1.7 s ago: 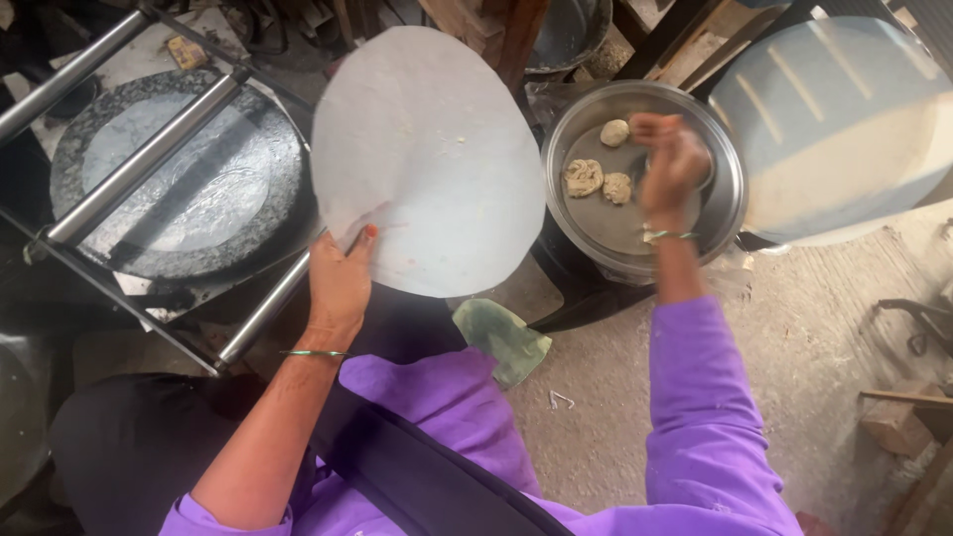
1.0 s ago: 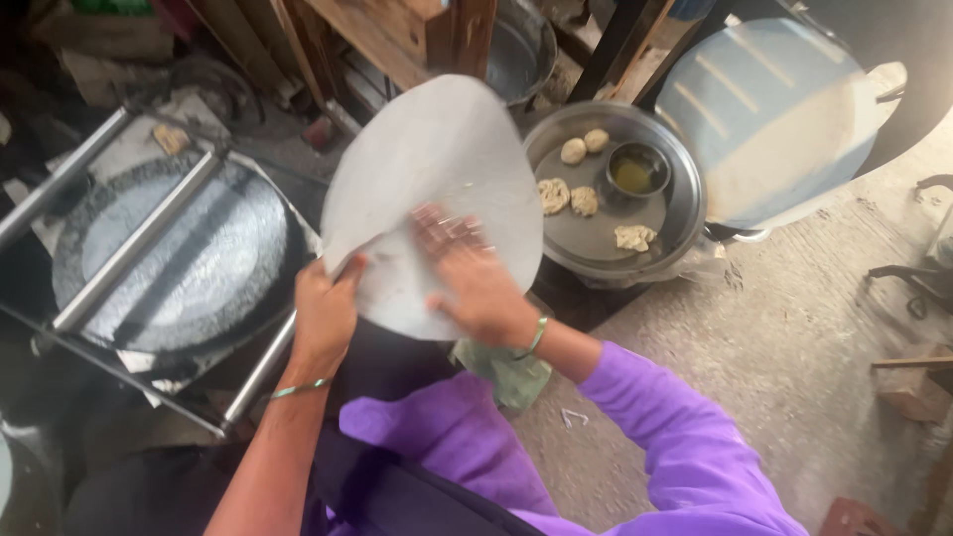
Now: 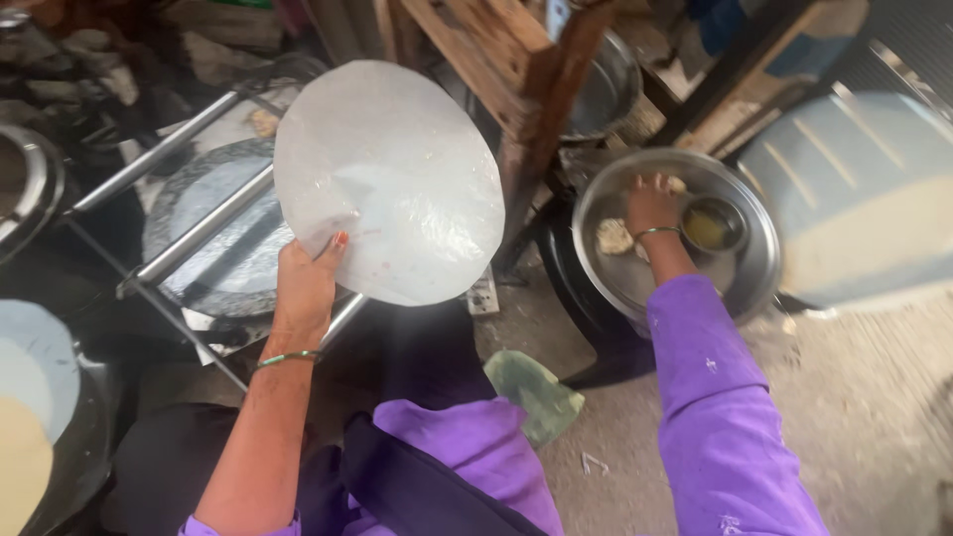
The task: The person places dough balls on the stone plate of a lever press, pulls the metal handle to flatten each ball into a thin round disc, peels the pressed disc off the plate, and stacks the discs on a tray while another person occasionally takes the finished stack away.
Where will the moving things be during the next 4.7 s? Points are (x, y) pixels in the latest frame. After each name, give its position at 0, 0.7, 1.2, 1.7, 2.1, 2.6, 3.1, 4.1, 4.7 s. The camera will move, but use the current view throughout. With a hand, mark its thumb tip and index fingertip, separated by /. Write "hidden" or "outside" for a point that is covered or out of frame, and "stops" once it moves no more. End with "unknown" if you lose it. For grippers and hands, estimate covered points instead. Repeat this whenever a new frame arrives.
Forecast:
translucent round plastic sheet: (389, 182) (143, 230) outside outside (10, 240) (18, 240) (15, 245) (32, 243) (30, 244)
piece of pale dough: hidden (648, 182) (292, 231) hidden hidden hidden hidden hidden (246, 225)
left hand: (343, 236)/(347, 222) (100, 305)/(93, 296) (53, 306)/(45, 297) (31, 302)/(26, 291) (49, 301)/(43, 291) (57, 302)/(51, 292) (60, 300)/(49, 289) (68, 296)/(61, 287) (68, 297)/(61, 288)
right hand: (632, 191)/(639, 175) (671, 169)/(648, 165) (301, 230)/(295, 222) (270, 235)/(275, 204) (242, 253)/(280, 217) (239, 259)/(275, 230) (237, 254)/(246, 214) (237, 252)/(251, 217) (235, 244)/(250, 201)

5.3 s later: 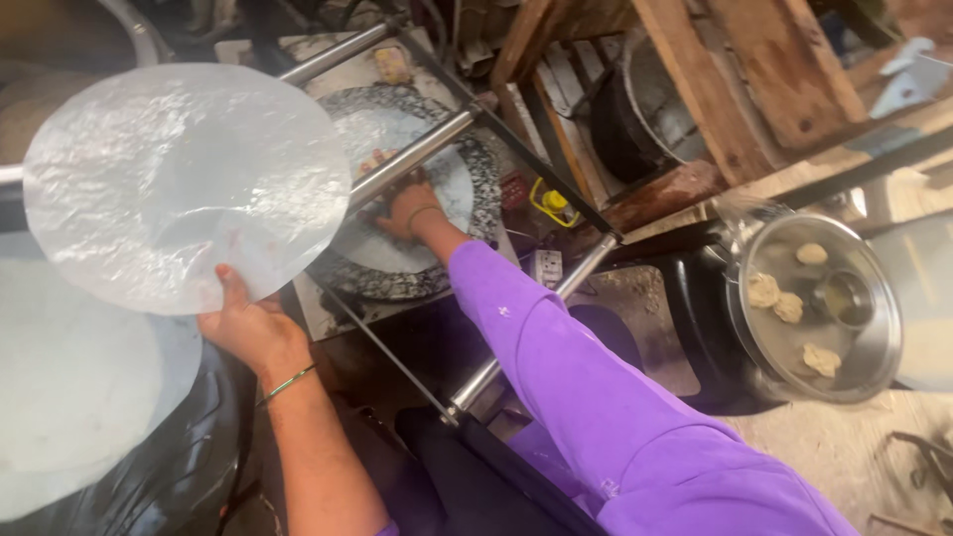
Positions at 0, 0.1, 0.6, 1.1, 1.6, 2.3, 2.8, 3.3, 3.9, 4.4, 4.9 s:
translucent round plastic sheet: (188, 186) (196, 189) (206, 182) (371, 222) (488, 221) (409, 190) (391, 186) (393, 196) stops
left hand: (227, 265)/(208, 245) (229, 264)/(209, 244) (240, 253)/(223, 234) (324, 236)/(324, 218) (344, 226)/(363, 218) (364, 217)/(347, 225) (369, 218)/(357, 222) (378, 227)/(370, 226) (393, 227)/(384, 225) (539, 328)/(511, 336) (540, 353)/(503, 344)
right hand: (364, 216)/(365, 163) (364, 218)/(370, 167) (363, 227)/(371, 182) (494, 241)/(480, 205) (568, 232)/(560, 228) (468, 209)/(460, 204) (456, 199)/(474, 182) (363, 216)/(364, 161) (377, 222)/(373, 182) (590, 217)/(593, 213) (683, 230)/(713, 239)

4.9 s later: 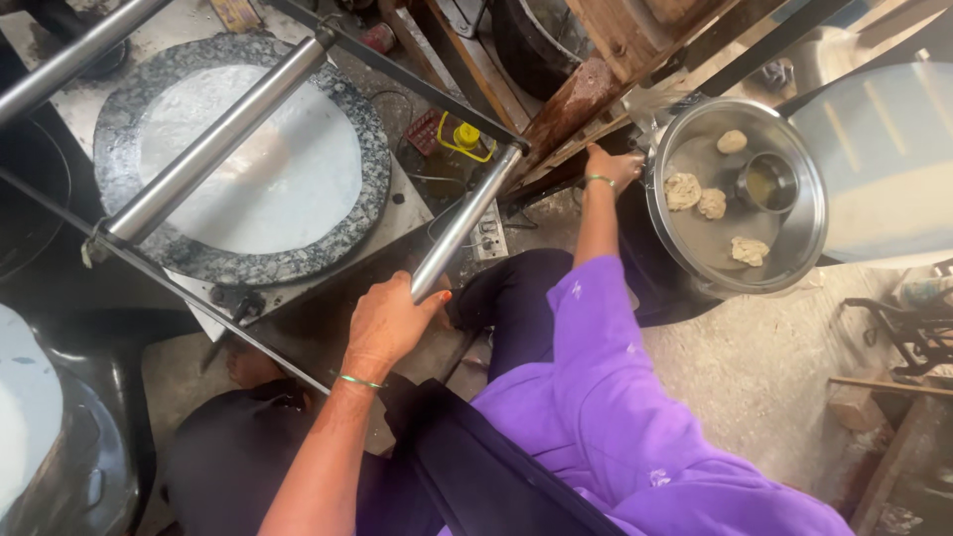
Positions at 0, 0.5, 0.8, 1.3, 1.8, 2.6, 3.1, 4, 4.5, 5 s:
press lever frame with steel rollers: (217, 141) (234, 158) (220, 175) (215, 179) (241, 151) (241, 145) (242, 151) (227, 169) stops
left hand: (446, 299)/(410, 298) (439, 307)/(411, 306) (437, 308)/(408, 307) (438, 308)/(409, 306) (442, 299)/(413, 300) (433, 296)/(408, 303) (426, 298)/(406, 304) (421, 307)/(399, 313) stops
right hand: (597, 137)/(630, 140) (590, 130)/(603, 131) (598, 133)/(605, 134) (569, 144)/(576, 145) (577, 146)/(587, 148) (562, 126)/(571, 127) (555, 129)/(566, 133) (556, 142)/(572, 142) (564, 150)/(580, 150) (571, 144)/(587, 144)

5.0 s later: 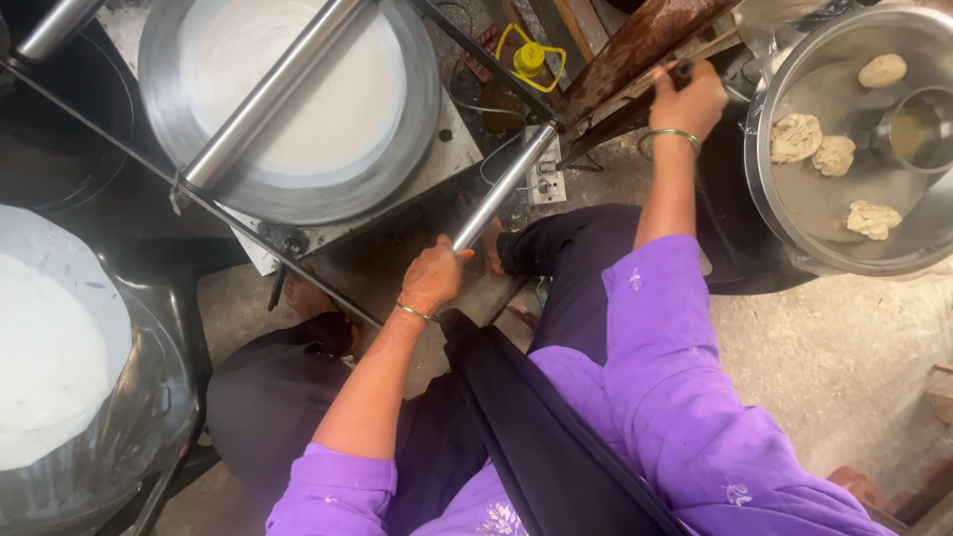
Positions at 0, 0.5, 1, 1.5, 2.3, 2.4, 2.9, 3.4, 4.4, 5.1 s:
translucent round plastic sheet: (292, 82) (292, 82) (292, 82) (292, 82) (292, 82) (292, 82) (292, 82) (292, 82) (279, 76) (351, 88)
translucent round plastic sheet: hidden hidden hidden hidden hidden hidden hidden hidden (288, 77) (377, 88)
piece of pale dough: (295, 77) (295, 77) (295, 77) (295, 77) (295, 77) (295, 77) (295, 77) (295, 77) (286, 80) (351, 86)
press lever frame with steel rollers: (271, 89) (282, 77) (272, 71) (272, 71) (268, 71) (261, 72) (234, 81) (225, 93) (235, 74) (235, 74)
left hand: (470, 251)/(446, 254) (479, 245)/(454, 248) (264, 195)/(257, 221) (274, 244)/(258, 247) (251, 245)/(249, 236) (251, 236)/(251, 224) (266, 222)/(255, 212) (265, 222)/(257, 217) (274, 153)/(242, 132) (385, 133)/(353, 108)
right hand: (659, 67)/(680, 67) (693, 33)/(740, 33) (717, 37)/(759, 19) (707, 23)/outside (473, 216)/(463, 209) (472, 217)/(466, 208) (472, 208)/(466, 198) (475, 219)/(466, 203) outside/(380, 9) (452, 36)/(443, 50)

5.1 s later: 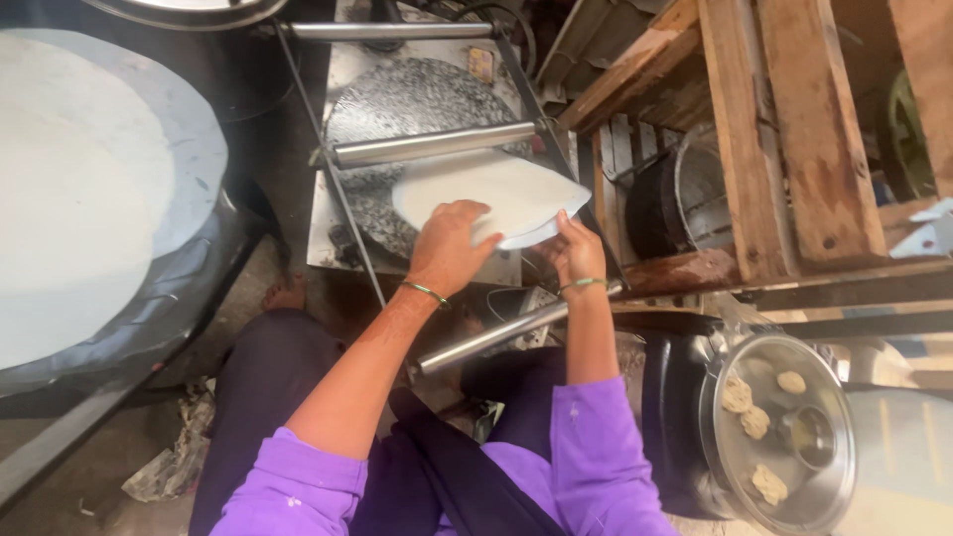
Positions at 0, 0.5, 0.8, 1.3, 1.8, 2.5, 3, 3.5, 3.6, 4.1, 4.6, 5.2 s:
translucent round plastic sheet: (488, 198) (537, 200) (521, 212) (492, 200) (514, 167) (511, 162) (484, 134) (421, 151) (435, 165) (432, 145) (507, 181) (468, 216)
translucent round plastic sheet: (499, 208) (562, 197) (553, 205) (535, 201) (554, 182) (613, 175) (774, 86) outside outside (41, 207) stops
piece of pale dough: (484, 197) (551, 201) (541, 209) (543, 198) (562, 175) (608, 180) (757, 92) outside outside (35, 219) stops
left hand: (496, 237)/(484, 210) (547, 239)/(531, 215) (526, 221)/(522, 218) (529, 220)/(528, 209) (515, 208)/(526, 212) (474, 184)/(487, 183) (390, 155)/(396, 156) (372, 143)/(365, 147) (378, 148)/(372, 151) (393, 154)/(391, 152) (425, 170)/(431, 164) (428, 196)/(374, 182)
right hand: (560, 212)/(546, 215) (566, 214)/(550, 215) (571, 211)/(553, 210) (572, 207)/(544, 191) (581, 206)/(555, 186) (642, 205)/(622, 174) (887, 69)/(864, 9) outside outside (266, 121)/(265, 128) (560, 208)/(560, 214) (530, 240)/(526, 227)

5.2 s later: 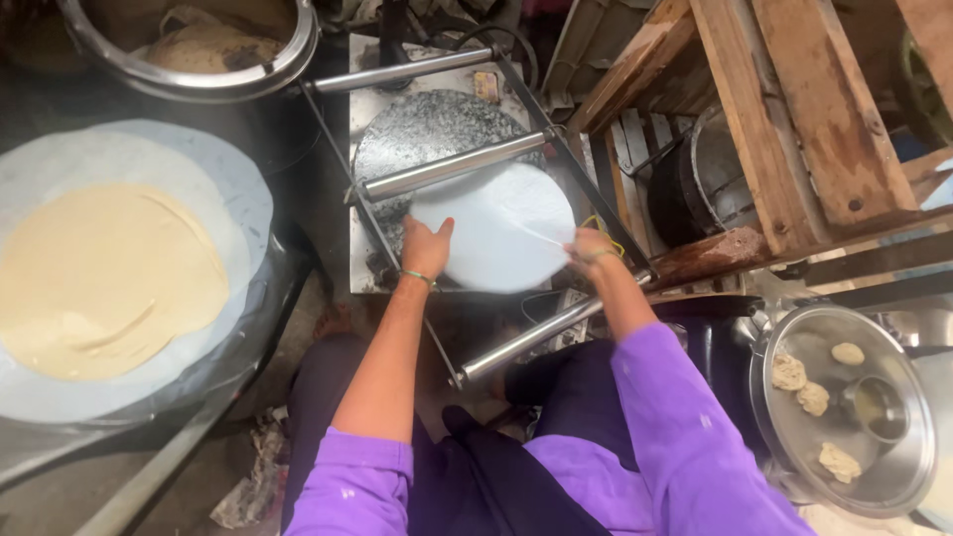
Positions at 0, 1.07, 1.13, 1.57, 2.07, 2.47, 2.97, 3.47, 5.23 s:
translucent round plastic sheet: (494, 226) (447, 185) stops
smooth dough ball: (847, 354) (847, 354) (847, 354) (847, 354) (847, 354) (847, 354) (847, 354) (847, 354) (771, 271)
left hand: (455, 213)/(405, 207) (428, 251)/(432, 216) (429, 229)/(406, 216) (424, 232)/(405, 218) (426, 251)/(432, 216) (434, 213)/(415, 201) (431, 213)/(419, 205) (427, 212)/(419, 206) (451, 219)/(437, 212)
right hand: (557, 240)/(552, 228) (586, 219)/(593, 219) (649, 241)/(651, 242) (833, 381)/(844, 404) (928, 343)/(884, 343) (474, 202)/(475, 181) (455, 199)/(486, 167) (466, 232)/(495, 186) (804, 285)/(772, 253)

